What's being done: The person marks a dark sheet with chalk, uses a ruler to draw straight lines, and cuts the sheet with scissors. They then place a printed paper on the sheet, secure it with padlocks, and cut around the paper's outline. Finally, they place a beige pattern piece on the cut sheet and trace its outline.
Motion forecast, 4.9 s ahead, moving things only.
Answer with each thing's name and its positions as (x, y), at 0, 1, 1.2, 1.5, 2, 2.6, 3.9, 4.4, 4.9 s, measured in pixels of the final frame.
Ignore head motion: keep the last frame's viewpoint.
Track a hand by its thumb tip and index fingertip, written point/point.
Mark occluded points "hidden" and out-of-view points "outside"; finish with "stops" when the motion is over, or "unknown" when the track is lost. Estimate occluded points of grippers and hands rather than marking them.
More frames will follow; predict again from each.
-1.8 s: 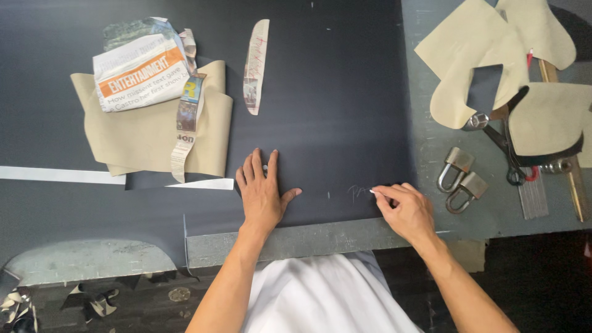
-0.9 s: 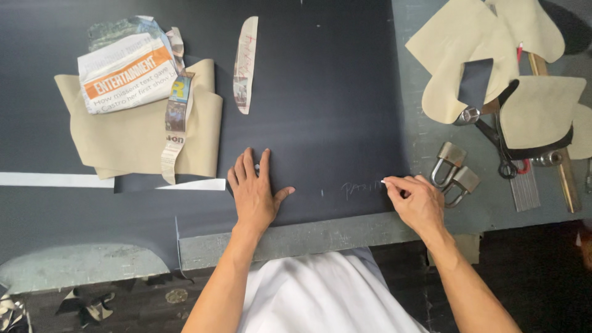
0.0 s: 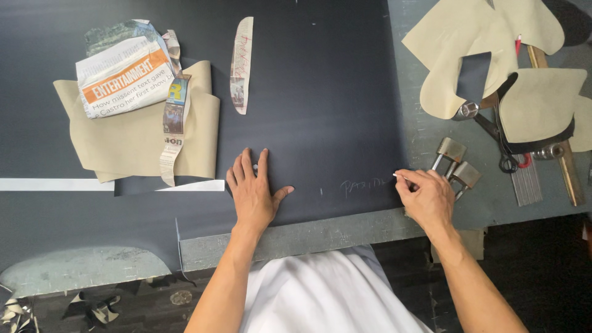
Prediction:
white chalk stick: (396, 175) (371, 194) (374, 200) (378, 198) (383, 196) (390, 196) (374, 186) hidden hidden
long metal ruler: (81, 185) (81, 185) (81, 185) (81, 185) (81, 185) (81, 185) (81, 185) outside (10, 234)
left hand: (292, 191)/(263, 151) (291, 190)/(262, 150) (292, 190)/(262, 150) (292, 190)/(262, 150) (290, 190)/(261, 150) (284, 195)/(253, 155) (166, 196)/(145, 187) (47, 198)/(10, 198) (63, 217)/(16, 234)
right hand: (399, 179)/(399, 173) (374, 200)/(372, 194) (378, 204)/(376, 197) (381, 203)/(380, 196) (386, 201)/(385, 194) (382, 192)/(383, 187) (357, 175)/(356, 172) unknown

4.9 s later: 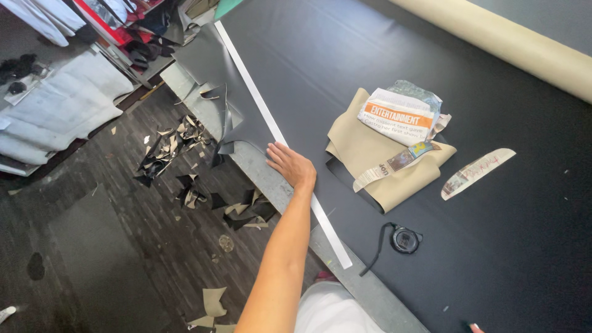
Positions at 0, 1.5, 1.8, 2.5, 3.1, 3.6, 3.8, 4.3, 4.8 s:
long metal ruler: (281, 143) hidden hidden (511, 271) (519, 282) (526, 277) (530, 272) (532, 272) (523, 281)
large dark vinyl sheet: (352, 88) (338, 76) (345, 107) (490, 134) stops
left hand: (297, 158)/(276, 145) (258, 90)/(257, 67) (243, 99)/(242, 91) (349, 161)/(353, 142) (522, 259)/(549, 231) (493, 282)/(547, 235) (494, 281)/(550, 235) (495, 282)/(548, 234) (487, 285)/(545, 237)

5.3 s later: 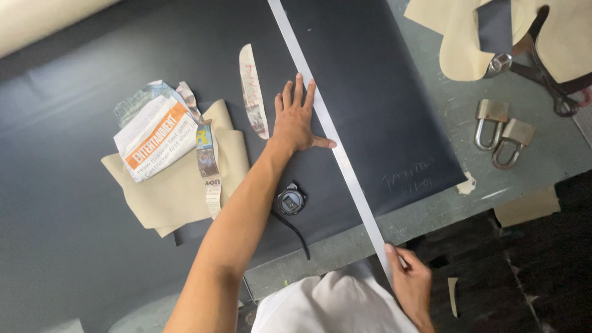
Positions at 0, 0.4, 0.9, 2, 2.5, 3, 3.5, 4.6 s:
white chalk stick: (402, 262) (387, 198) (347, 145) hidden (495, 198) outside outside outside
long metal ruler: (330, 132) (333, 140) (328, 121) (331, 118) (328, 107) (233, 97) (234, 64) (233, 61)
left hand: (333, 155)/(311, 81) (332, 153)/(308, 80) (335, 149)/(309, 75) (341, 148)/(314, 80) (335, 132)/(351, 112) (232, 111)/(224, 94) (275, 57)/(269, 43) (269, 54)/(267, 42)
right hand: (393, 251)/(392, 250) (393, 213)/(397, 198) (353, 150)/(352, 139) (440, 219)/(438, 213) (492, 185)/(490, 175) outside outside outside

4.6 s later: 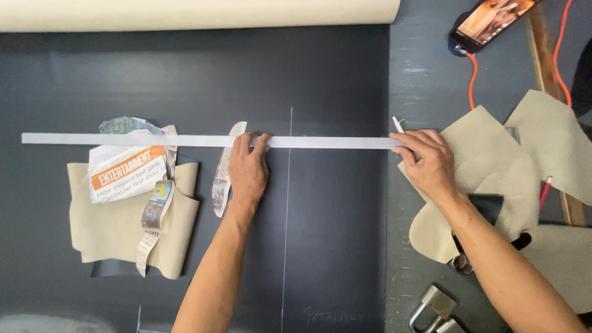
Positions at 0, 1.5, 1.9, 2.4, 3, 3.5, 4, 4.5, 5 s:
white chalk stick: (398, 125) (287, 133) (421, 130) (418, 181) outside (384, 322) (453, 328) (467, 326) (467, 326)
long metal ruler: (227, 142) (228, 140) (230, 138) (231, 155) (418, 198) (388, 208) (416, 209) stops
red and black scissors: (501, 318) (501, 318) (501, 318) (501, 318) (501, 318) (501, 318) (501, 318) outside outside
black tape measure: (211, 291) (211, 291) (211, 291) (211, 291) (211, 291) (209, 293) (216, 276) stops
left hand: (265, 145)/(268, 134) (261, 147)/(264, 136) (267, 148)/(269, 137) (286, 174)/(286, 172) (352, 308)/(359, 293) (206, 319)/(199, 304) outside/(236, 315) outside/(412, 311) outside/(399, 319)
right hand: (396, 147)/(394, 134) (300, 132)/(294, 130) (432, 140)/(421, 131) (419, 218)/(420, 194) outside outside/(378, 329) outside outside outside

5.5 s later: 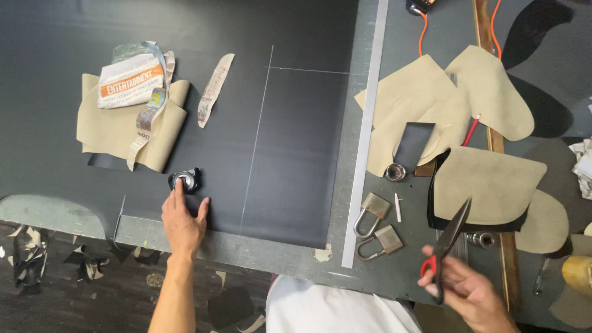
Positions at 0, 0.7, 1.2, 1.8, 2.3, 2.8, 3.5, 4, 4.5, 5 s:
red and black scissors: (444, 248) (451, 282) (419, 297) (262, 319) (227, 295) (225, 294) (226, 278) (227, 259) (233, 246) (229, 241)
black tape measure: (185, 181) (354, 213) (422, 249) stops
metal padlock: (372, 214) (372, 214) (373, 216) (373, 235) stops
metal padlock: (380, 243) (380, 243) (383, 249) (389, 268) stops
left hand: (205, 199)/(176, 181) (355, 227)/(342, 201) (369, 253)/(372, 230) (209, 230)/(211, 199) (201, 249)/(207, 202) (202, 250)/(207, 201) (203, 251)/(208, 201) (207, 250)/(210, 201) (207, 251)/(214, 207) (204, 254)/(227, 240)
right hand: (433, 291)/(431, 255) (434, 330)/(433, 299) outside/(398, 318) outside (194, 330)/(211, 320) (192, 326)/(210, 319) (195, 305)/(212, 302) (199, 283)/(215, 281) (206, 269)/(220, 268) (205, 260)/(218, 261)

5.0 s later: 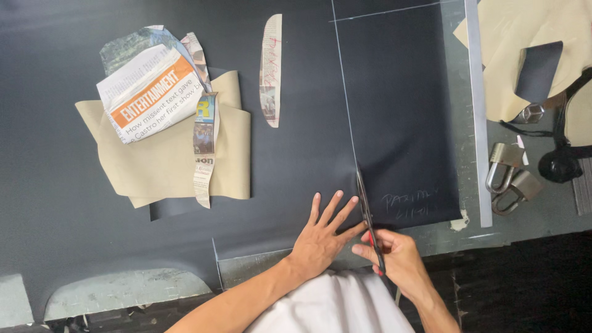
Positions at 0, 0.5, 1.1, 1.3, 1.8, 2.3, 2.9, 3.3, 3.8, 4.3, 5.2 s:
red and black scissors: (368, 220) (364, 193) (355, 159) (353, 140) (345, 101) (344, 76) (340, 68) (422, 54) outside (465, 1) (449, 6)
left hand: (341, 241)/(367, 220) (338, 241)/(362, 224) (335, 240)/(366, 221) (335, 239)/(366, 221) (334, 238)/(366, 219) (334, 236)/(366, 217) (342, 236)/(363, 218) (382, 215)/(379, 200) (484, 100)/(465, 56) (479, 104)/(454, 64) (479, 104)/(455, 63)
right hand: (355, 247)/(360, 243) (351, 222)/(356, 219) (341, 184)/(344, 185) (339, 164)/(344, 166) (331, 127)/(338, 131) (328, 103)/(337, 107) (324, 96)/(332, 103) (427, 87)/(428, 88) (546, 12)/(531, 2) (508, 14)/(486, 9) (491, 19)/(474, 14)

